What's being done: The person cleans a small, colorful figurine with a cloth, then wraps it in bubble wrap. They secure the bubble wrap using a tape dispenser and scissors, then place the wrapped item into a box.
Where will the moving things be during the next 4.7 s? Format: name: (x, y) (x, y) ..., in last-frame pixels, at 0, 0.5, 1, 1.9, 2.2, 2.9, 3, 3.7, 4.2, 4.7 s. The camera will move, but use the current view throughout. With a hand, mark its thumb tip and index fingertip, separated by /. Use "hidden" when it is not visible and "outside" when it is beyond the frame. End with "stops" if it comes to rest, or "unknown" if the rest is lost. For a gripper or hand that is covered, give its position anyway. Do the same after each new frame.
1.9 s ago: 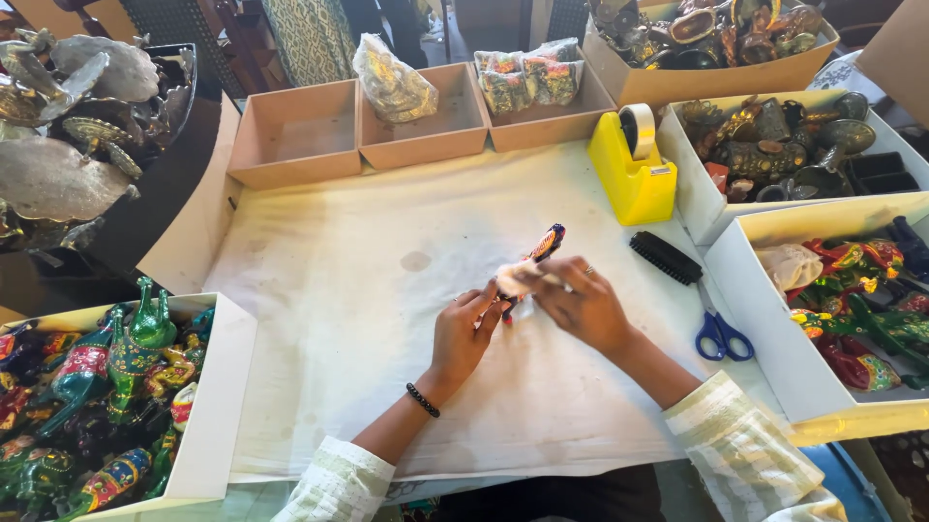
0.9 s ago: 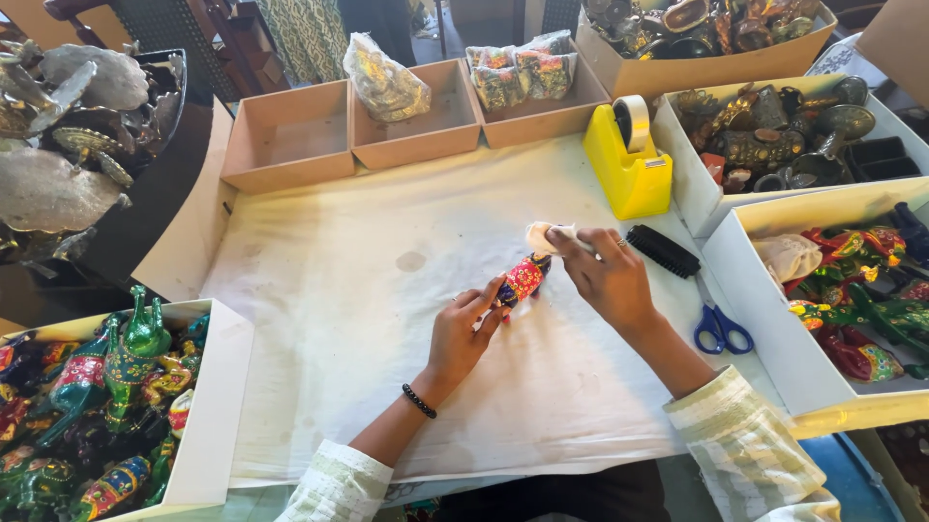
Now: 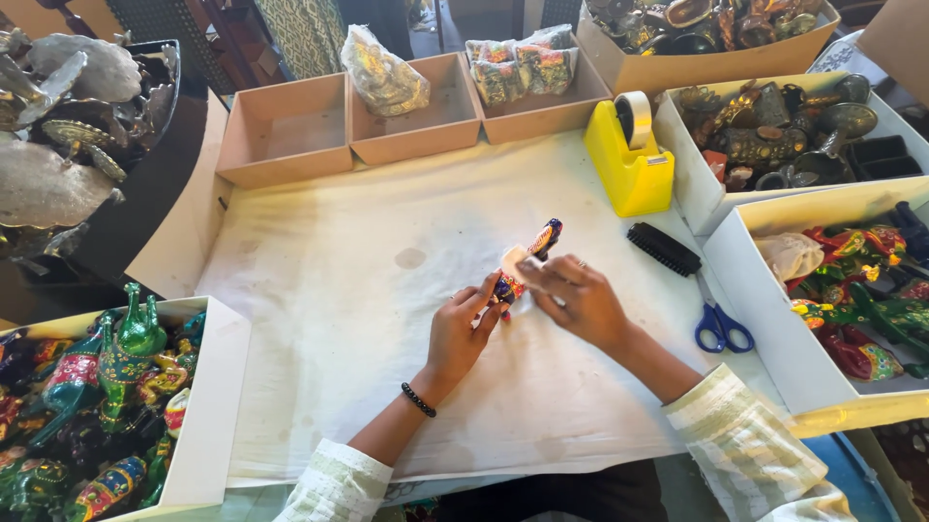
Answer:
dark blue and red painted animal figurine: (515, 281) (523, 276) (523, 264) (520, 281) (521, 278) (524, 271) (524, 267) (521, 259) (522, 273) (515, 286)
small beige cleaning cloth: (517, 262) (535, 247) (498, 289) (518, 258) (533, 250) (512, 267) (498, 291) (501, 277) (544, 242) (526, 250)
left hand: (504, 306)/(501, 270) (503, 308)/(502, 272) (498, 309)/(498, 297) (501, 307)/(500, 272) (501, 308)/(499, 271) (499, 309)/(495, 266) (516, 321)/(500, 261) (508, 321)/(481, 259) (491, 322)/(508, 279) (514, 326)/(493, 281)
right hand: (536, 293)/(519, 267) (558, 266)/(550, 241) (524, 307)/(504, 287) (543, 281)/(529, 255) (558, 268)/(543, 244) (537, 296)/(522, 271) (522, 314)/(504, 297) (526, 303)/(506, 280) (564, 262)/(549, 235) (544, 273)/(534, 251)

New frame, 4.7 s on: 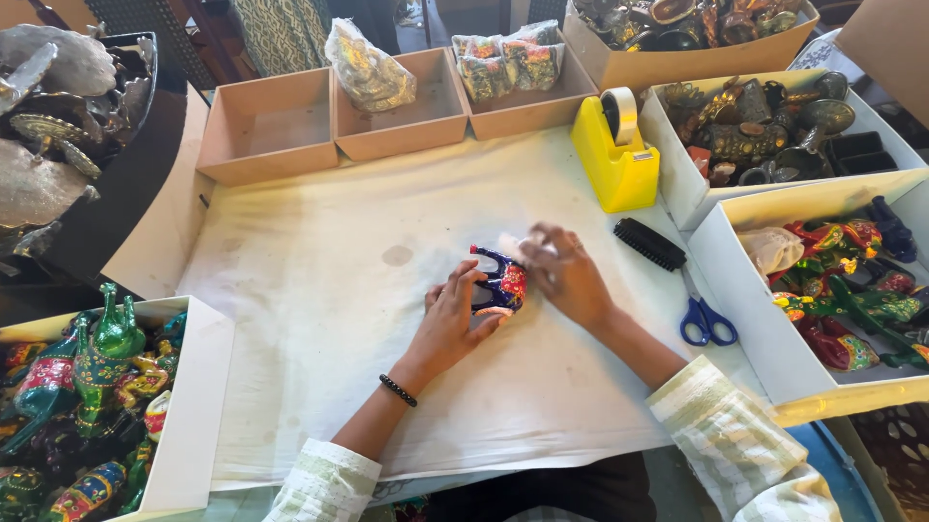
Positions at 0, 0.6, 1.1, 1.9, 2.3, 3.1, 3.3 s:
small beige cleaning cloth: (514, 245) (514, 255) (515, 253) (500, 269) (497, 270) (509, 308) (503, 306)
left hand: (503, 320)/(482, 276) (500, 318)/(465, 269) (501, 319)/(462, 272) (502, 324)/(519, 286) (498, 321)/(529, 303) (485, 322)/(495, 284) (483, 321)/(482, 279)
right hand: (532, 268)/(522, 246) (531, 264)/(518, 247) (531, 263)/(520, 250) (512, 293)/(509, 281) (514, 288)/(497, 261) (491, 315)/(492, 304) (485, 316)/(483, 303)

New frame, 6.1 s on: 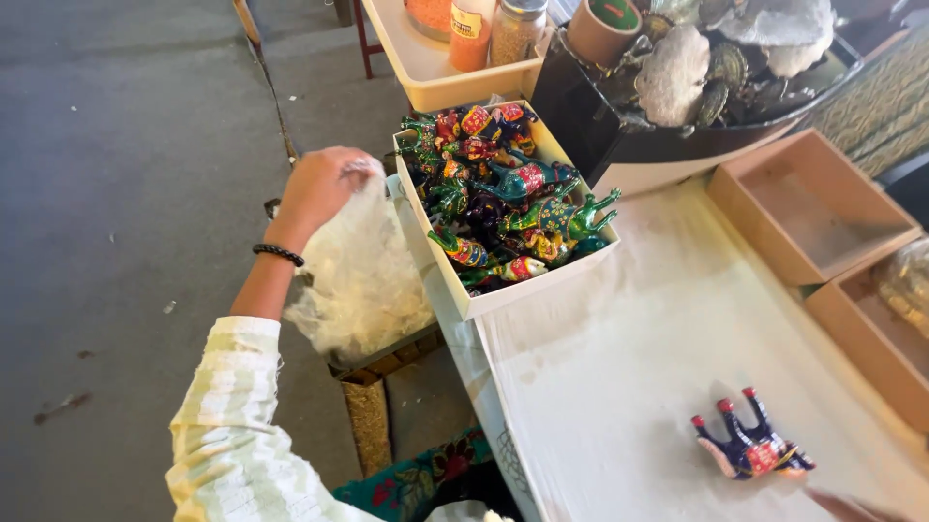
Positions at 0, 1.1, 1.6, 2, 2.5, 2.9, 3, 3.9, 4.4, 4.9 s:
sheet of clear bubble wrap: (360, 210) (407, 174) (741, 241) (910, 447) outside outside outside outside outside outside
left hand: (366, 171)/(366, 159) (365, 301)/(359, 272) unknown
right hand: outside/(805, 470) (456, 175)/(454, 161) (793, 263)/(801, 284) outside outside outside outside outside outside outside

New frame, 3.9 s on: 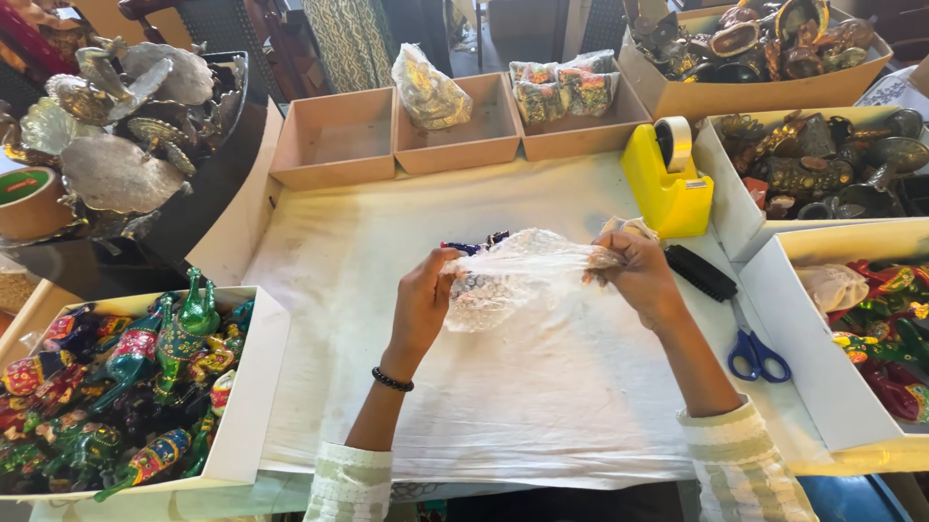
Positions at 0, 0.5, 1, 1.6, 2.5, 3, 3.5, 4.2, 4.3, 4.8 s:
dark blue and red painted animal figurine: (476, 261) (476, 261) (476, 261) (476, 261) (476, 261) (476, 261) (476, 261) (476, 261) (476, 261) (536, 230)
sheet of clear bubble wrap: (520, 273) (528, 258) (523, 270) (507, 274) (505, 269) (504, 296) (508, 297) (366, 242) (363, 234) (407, 255)
left hand: (443, 273)/(454, 253) (459, 264)/(465, 255) (439, 269)/(438, 255) (447, 290)/(431, 278) (437, 278)/(430, 270) (420, 275)/(418, 266) (447, 283)/(437, 259) (348, 268)/(316, 244) (381, 266)/(366, 246) (438, 279)/(426, 277)
right hand: (590, 266)/(589, 261) (593, 249)/(597, 239) (595, 242)/(592, 246) (570, 266)/(564, 255) (584, 257)/(585, 247) (599, 244)/(590, 247) (572, 267)/(563, 247) (539, 278)/(535, 252) (507, 298)/(502, 262) (528, 263)/(521, 240)

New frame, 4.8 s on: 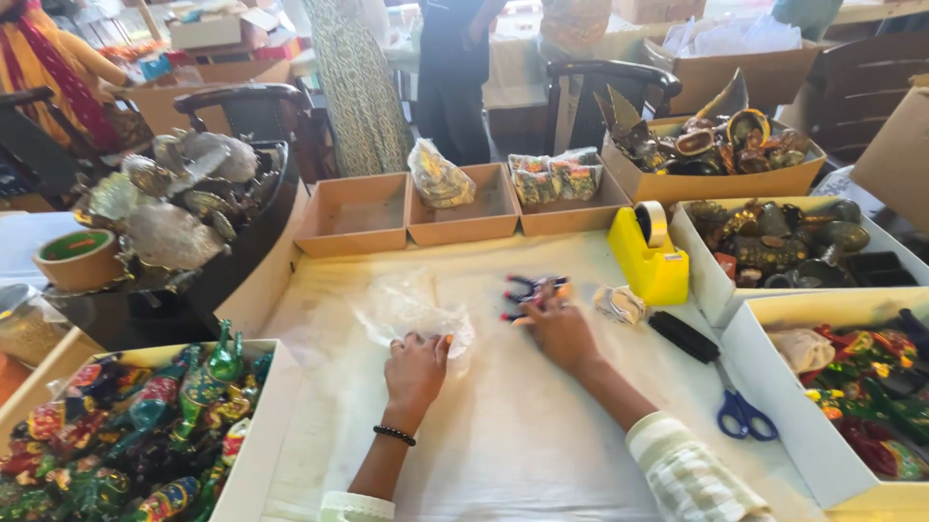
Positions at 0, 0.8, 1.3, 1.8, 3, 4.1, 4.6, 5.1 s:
dark blue and red painted animal figurine: (539, 296) (626, 272) (605, 285) (553, 322) (543, 326) (554, 323) stops
sheet of clear bubble wrap: (417, 319) (484, 331) (497, 326) (526, 339) (518, 357) (524, 359) (521, 360) (520, 350)
left hand: (445, 342)/(433, 341) (511, 379)/(508, 376) (530, 385)/(553, 365) (545, 396)/(561, 376) (458, 342)/(459, 322) (490, 358)/(480, 348) (483, 374)/(479, 335) (477, 354)/(487, 332)
right hand: (530, 330)/(524, 308) (691, 283)/(627, 252) (638, 291)/(595, 267) (554, 341)/(557, 302) (542, 353)/(540, 309) (549, 347)/(550, 300) stops

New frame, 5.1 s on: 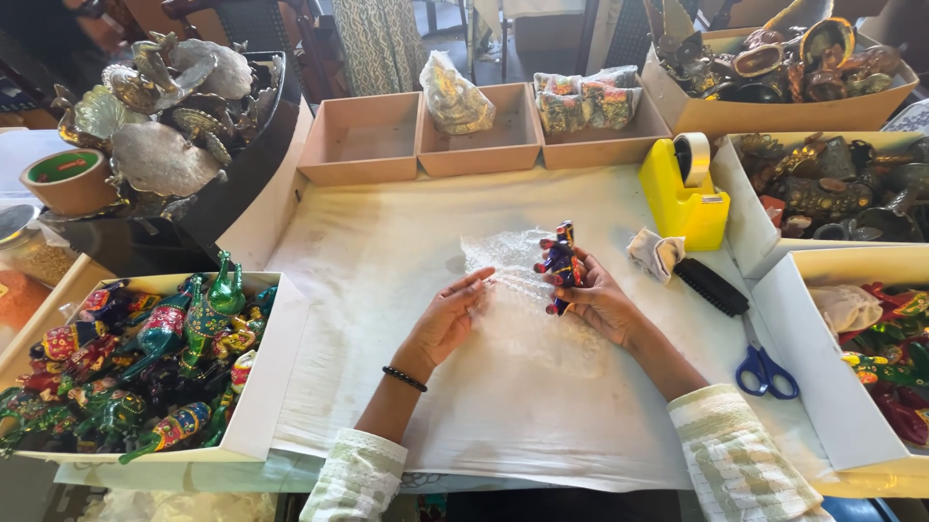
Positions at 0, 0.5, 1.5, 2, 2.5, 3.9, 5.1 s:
dark blue and red painted animal figurine: (563, 265) (552, 272) (543, 277) (539, 283) (543, 287) (504, 249) (485, 300)
sheet of clear bubble wrap: (525, 294) (504, 298) (504, 298) (504, 298) (504, 298) (485, 291) (471, 292)
left hand: (481, 293)/(493, 270) (470, 286)/(446, 252) (436, 286)/(477, 252) (385, 284)/(412, 242) (490, 348)/(494, 323) (540, 406)/(547, 360) (519, 434)/(524, 379)
right hand: (559, 291)/(564, 244) (550, 298)/(551, 251) (538, 304)/(547, 256) (533, 306)/(542, 259) (541, 312)/(541, 263) (526, 267)/(488, 216) (525, 305)/(497, 275)

